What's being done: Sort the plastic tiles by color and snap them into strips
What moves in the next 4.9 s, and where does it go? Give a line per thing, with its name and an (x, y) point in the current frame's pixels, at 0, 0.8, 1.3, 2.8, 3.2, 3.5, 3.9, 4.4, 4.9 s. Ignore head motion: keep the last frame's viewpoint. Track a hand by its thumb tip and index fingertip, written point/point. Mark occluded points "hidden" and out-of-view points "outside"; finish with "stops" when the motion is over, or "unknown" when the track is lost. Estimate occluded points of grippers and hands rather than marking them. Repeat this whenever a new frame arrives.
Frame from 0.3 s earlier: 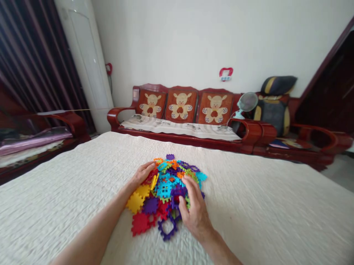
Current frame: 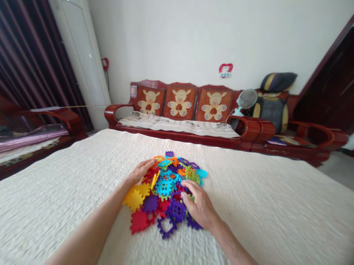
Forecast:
purple open frame tile: (194, 166) (194, 166) (189, 161) (223, 195) stops
purple cutout tile: (185, 162) (185, 162) (185, 161) (214, 181) stops
purple lattice tile: hidden hidden hidden (183, 168) (176, 167) (174, 167) (180, 153) (210, 166) (216, 175)
left hand: (155, 161)/(159, 161) (143, 157)/(143, 160) (143, 158)/(144, 161) (143, 159)/(144, 160) stops
right hand: (186, 192)/(181, 184) (196, 168)/(190, 164) (191, 161)/(187, 157) (201, 169)/(197, 168) (177, 170)/(175, 167) (175, 169)/(171, 165) (181, 160)/(179, 159) (211, 168)/(210, 169) (222, 177)/(213, 171)

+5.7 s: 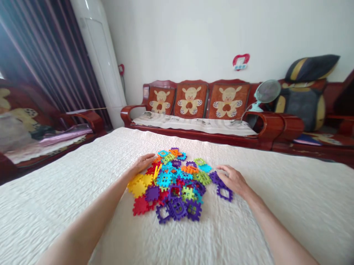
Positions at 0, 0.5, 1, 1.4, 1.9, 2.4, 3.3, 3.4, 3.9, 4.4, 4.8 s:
solid purple square tile: (175, 149) (175, 149) (175, 149) (175, 149) (175, 149) (175, 149) (174, 146) (180, 142) (183, 154) (197, 148) (228, 175)
purple patterned tile: hidden hidden hidden hidden (176, 162) hidden hidden hidden (181, 162) (190, 153) (220, 179)
left hand: (155, 159)/(155, 157) (148, 170)/(150, 167) (149, 175)/(153, 172) (149, 175)/(151, 176) (139, 164)/(142, 164) (139, 163)/(143, 165) (140, 164)/(143, 165) (140, 164)/(144, 165) (140, 165)/(143, 165) (140, 165)/(143, 165) (137, 171)/(142, 171)
right hand: (220, 173)/(216, 169) (234, 174)/(230, 172) (226, 184)/(224, 179) (226, 184)/(223, 180) (192, 163)/(188, 158) (167, 156)/(166, 158) (174, 146)/(176, 146) (179, 144)/(179, 145) (183, 159)/(183, 158) (193, 152)/(192, 149) (221, 173)/(220, 170)

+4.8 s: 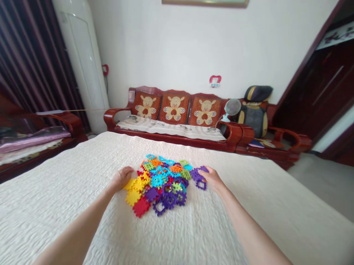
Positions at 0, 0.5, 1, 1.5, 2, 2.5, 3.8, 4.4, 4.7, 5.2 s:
solid purple square tile: (204, 171) (211, 187) stops
purple patterned tile: (198, 174) (202, 184) (202, 184) (202, 184) hidden hidden hidden hidden hidden hidden
purple openwork tile: hidden hidden (164, 167) (162, 162) (197, 180) (197, 180) hidden hidden hidden hidden
purple round window tile: (169, 200) (169, 200) (169, 200) (169, 200) (169, 200) (169, 200) (161, 209) (173, 234) stops
purple arch frame tile: (168, 189) hidden hidden hidden hidden hidden hidden (171, 208) (174, 211) (175, 211)
left hand: (130, 173)/(134, 173) (125, 174)/(128, 171) (166, 164)/(165, 164) (162, 162)/(163, 158) (186, 179)/(186, 176) (185, 173)/(183, 174) (162, 209)/(165, 191) (161, 214)/(170, 200) (162, 213)/(170, 201) (173, 212)/(176, 197)
right hand: (199, 170)/(198, 168) (215, 186)/(219, 181) (218, 186)/(217, 184) (218, 186)/(216, 183) (222, 184)/(220, 183) (223, 190)/(221, 188) (217, 212)/(213, 205) (223, 210)/(222, 207) stops

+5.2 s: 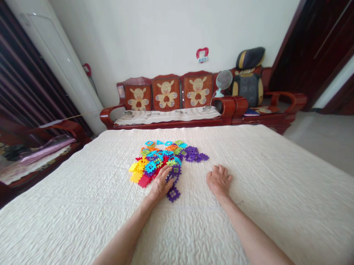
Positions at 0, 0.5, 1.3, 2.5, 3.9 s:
purple heart cutout tile: (158, 184) (158, 184) (158, 184) (171, 191) hidden
left hand: (171, 179)/(172, 168) (175, 179)/(172, 165) (176, 158)/(177, 155) (176, 196)/(178, 187) (178, 164)/(177, 166)
right hand: (212, 173)/(214, 170) (212, 170)/(213, 168) (210, 165)/(212, 164) stops

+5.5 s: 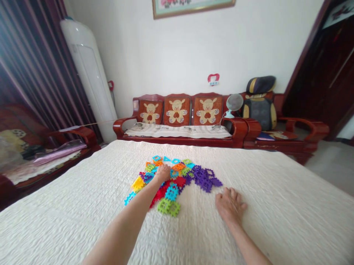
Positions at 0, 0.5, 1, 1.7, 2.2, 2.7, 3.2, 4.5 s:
left hand: (169, 175)/(169, 172) (165, 166)/(169, 162) unknown

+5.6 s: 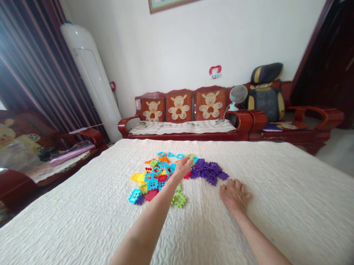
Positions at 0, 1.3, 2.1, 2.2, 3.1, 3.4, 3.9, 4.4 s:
left hand: (191, 160)/(192, 161) (169, 172)/(169, 170) (176, 176)/(176, 171) (149, 188)/(152, 186) unknown
right hand: (227, 185)/(229, 183) (227, 184)/(229, 182) (227, 186)/(227, 181) (227, 189)/(226, 184) (222, 202)/(221, 194) stops

